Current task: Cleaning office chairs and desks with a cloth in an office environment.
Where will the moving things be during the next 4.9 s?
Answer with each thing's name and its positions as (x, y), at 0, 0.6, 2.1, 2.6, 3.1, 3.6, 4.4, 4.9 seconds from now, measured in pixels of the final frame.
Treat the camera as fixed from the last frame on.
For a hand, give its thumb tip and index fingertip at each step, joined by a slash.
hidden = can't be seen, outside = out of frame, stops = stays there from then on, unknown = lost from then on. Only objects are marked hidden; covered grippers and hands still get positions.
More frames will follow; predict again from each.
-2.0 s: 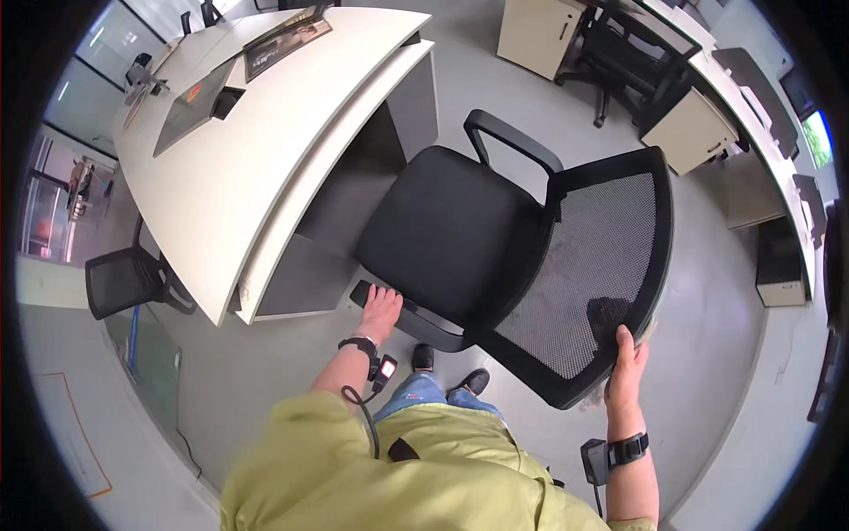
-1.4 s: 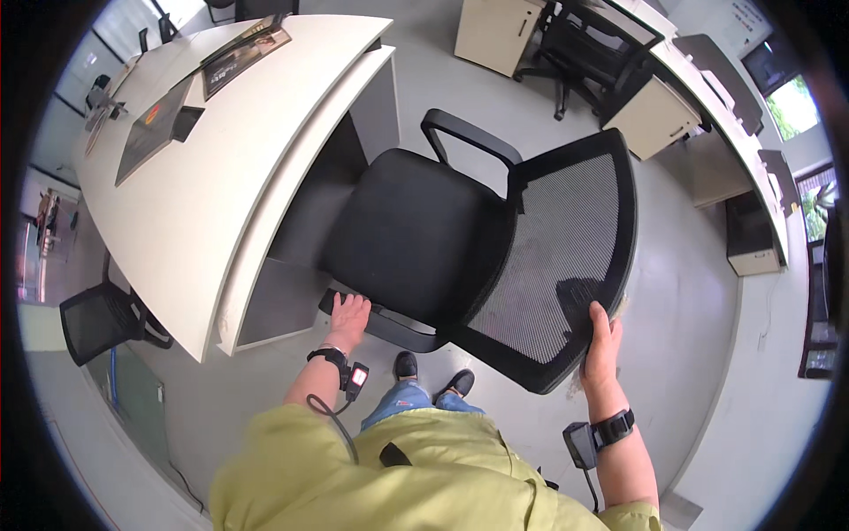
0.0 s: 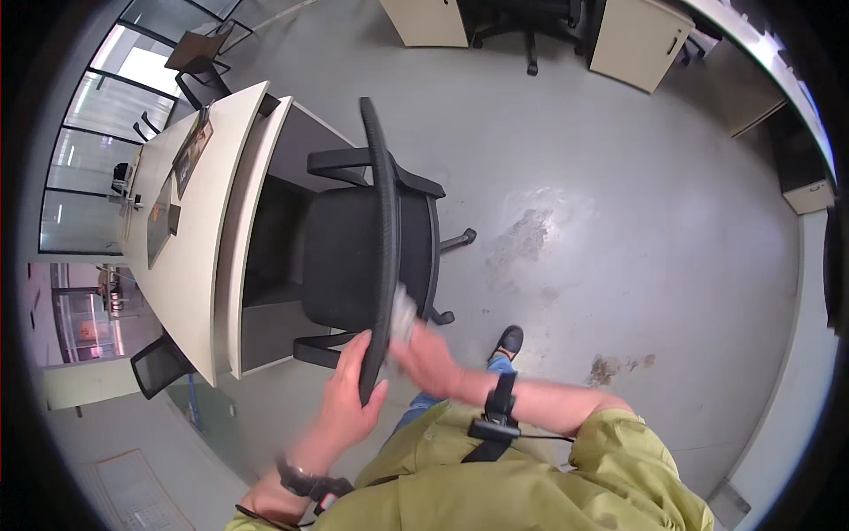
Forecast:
black mesh-back swivel chair: (378, 252) (378, 235) (351, 246) (349, 251) (350, 265) (346, 271) (356, 251) (374, 264)
gray cleaning cloth: (402, 313) (390, 193) (425, 297) (403, 237) (448, 305) (422, 329) (392, 227) (389, 334)
left hand: (383, 387)/(362, 335) (375, 420)/(362, 374) (367, 441)/(343, 399) (371, 426)/(361, 404) (358, 446)/(344, 401) (349, 431)/(345, 425) (376, 415)/(345, 371) (383, 399)/(361, 369)
right hand: (392, 346)/(391, 320) (382, 217)/(390, 204) (427, 319)/(418, 308) (398, 254)/(400, 252) (437, 319)/(444, 320) (423, 347)/(427, 338) (386, 258)/(393, 254) (383, 357)/(389, 359)

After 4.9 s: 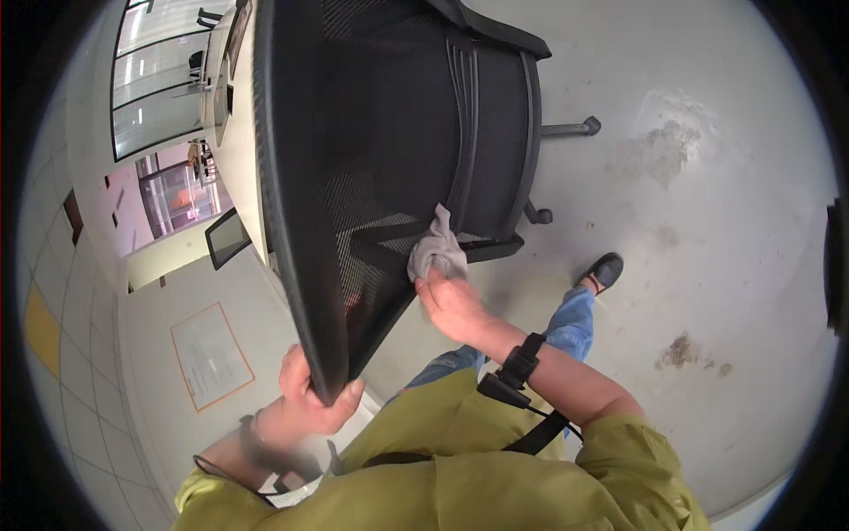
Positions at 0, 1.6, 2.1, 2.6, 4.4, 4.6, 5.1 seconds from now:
gray cleaning cloth: (438, 252) (522, 457) (458, 447) (441, 497) (414, 511) (428, 520) (408, 509)
right hand: (420, 284)/(432, 283) (521, 463)/(535, 452) (455, 453)/(463, 445) (429, 500)/(436, 494) (419, 510)/(414, 511) (430, 519)/(427, 522) (410, 508)/(409, 511)

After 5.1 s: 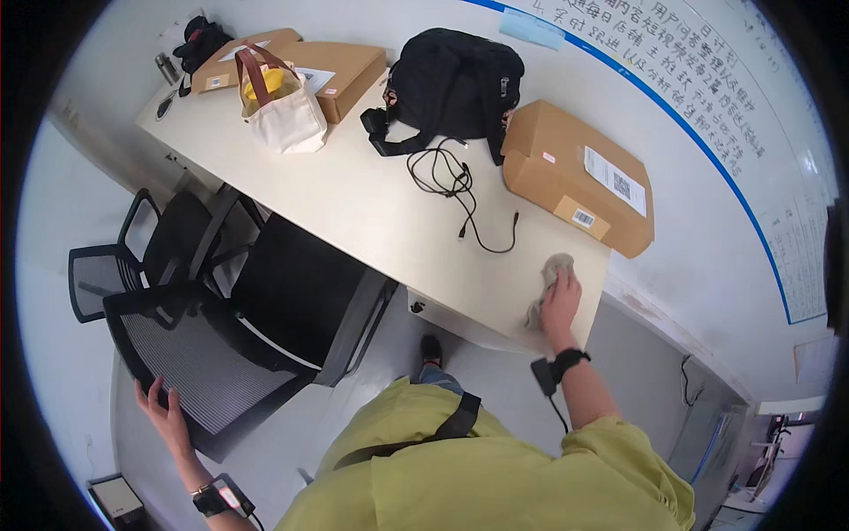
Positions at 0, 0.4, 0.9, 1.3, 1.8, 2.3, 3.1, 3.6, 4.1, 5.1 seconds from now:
gray cleaning cloth: (552, 281) (467, 297) (528, 272) (518, 261) (427, 201) (462, 179) (463, 275) (527, 310) (517, 294) (555, 299)
black cable: (458, 190) (458, 190) (458, 190) (434, 194) (369, 194) (339, 187) (400, 179) (463, 190) (483, 194) (500, 176)
left hand: (170, 392)/(157, 380) (175, 390)/(153, 361) (459, 238)/(466, 191) (431, 214)/(442, 194) (344, 195)/(343, 181) (311, 193)/(307, 180) (373, 181)/(377, 161) (487, 223)/(501, 202) (481, 242)/(499, 221) (458, 66)/(452, 39)
right hand: (546, 292)/(547, 270) (489, 292)/(477, 272) (523, 288)/(537, 261) (512, 279)/(522, 248) (434, 220)/(425, 197) (464, 193)/(458, 173) (483, 277)/(470, 270) (545, 327)/(534, 313) (538, 312)/(530, 293) (567, 310)/(563, 301)

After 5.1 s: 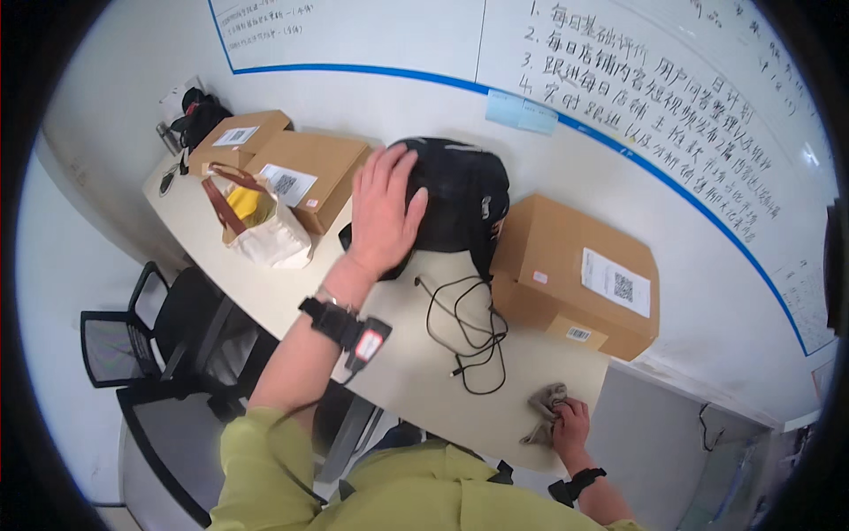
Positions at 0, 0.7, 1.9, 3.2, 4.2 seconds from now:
gray cleaning cloth: (547, 410) (501, 358) (550, 417) (555, 422) (522, 392)
black backpack with patterned panel: (444, 196) (437, 251) (437, 229) (432, 219) (427, 223)
left hand: (426, 198)/(418, 163) (430, 335)/(425, 305) (424, 192)/(430, 174) (400, 181)/(404, 172) (388, 180)/(385, 179)
right hand: (559, 420)/(554, 412) (522, 349)/(525, 308) (570, 421)/(570, 405) (575, 426)/(580, 409) (535, 412)/(529, 399)

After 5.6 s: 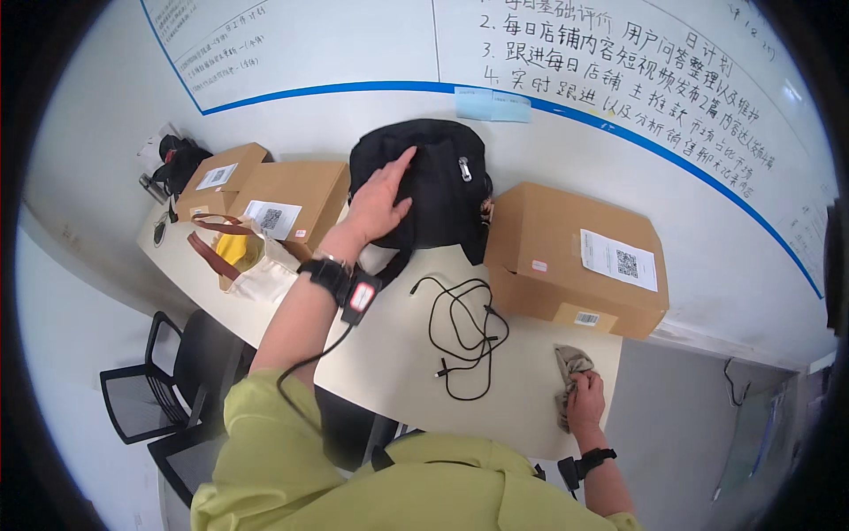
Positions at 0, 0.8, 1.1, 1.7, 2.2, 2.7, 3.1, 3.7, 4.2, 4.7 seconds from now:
gray cleaning cloth: (570, 378) (576, 380) (578, 380) (587, 372) (601, 386) (601, 387) (599, 385) (602, 388) (566, 367) (589, 366)
black backpack with patterned panel: (422, 186) (417, 194) (419, 193) (416, 197) (401, 213) (408, 217) stops
left hand: (412, 209)/(412, 162) (465, 205)/(465, 197) (445, 201)/(443, 203) (430, 198)/(427, 203) (343, 234)/(336, 228) (402, 238)/(411, 227) (397, 261)/(399, 257) (388, 249)/(409, 228) (395, 248)/(411, 229) (406, 248)/(397, 240)
right hand: (575, 393)/(574, 378) (580, 395)/(581, 380) (582, 396)/(582, 381) (590, 390)/(592, 375) (607, 402)/(609, 387) (606, 401)/(608, 387) (604, 398)/(606, 384) (605, 401)/(608, 387) (568, 385)/(567, 370) (589, 380)/(591, 365)

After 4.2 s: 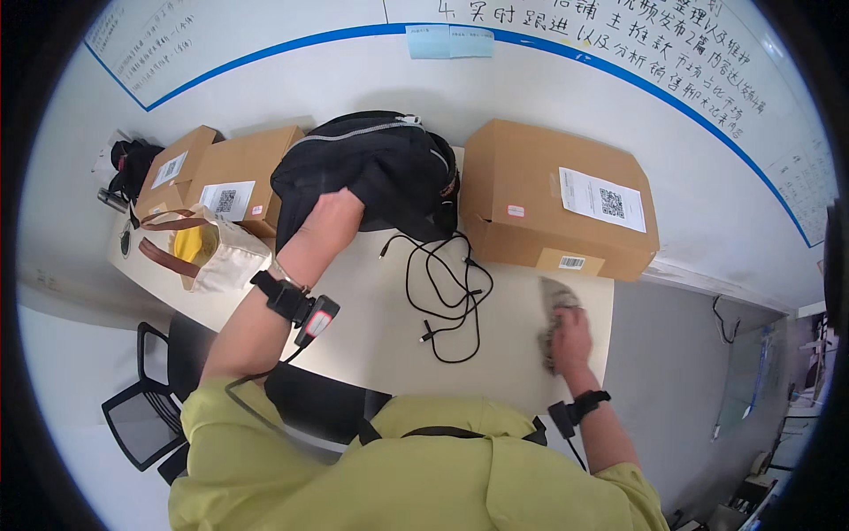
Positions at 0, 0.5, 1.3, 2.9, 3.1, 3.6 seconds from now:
gray cleaning cloth: (557, 315) (582, 312) (541, 318) (544, 343) (547, 349) (555, 330)
black backpack with patterned panel: (367, 175) (365, 176) (366, 178) (370, 134) (374, 135) (373, 120)
left hand: (355, 210)/(369, 186) (367, 207)/(357, 200) (359, 222)/(362, 200) (376, 141)/(361, 127) (376, 189)/(366, 123) (368, 175)/(360, 124)
right hand: (561, 333)/(559, 317) (584, 327)/(583, 311) (549, 336)/(546, 319) (556, 357)/(553, 341) (556, 365)/(551, 348) (556, 355)/(557, 327)

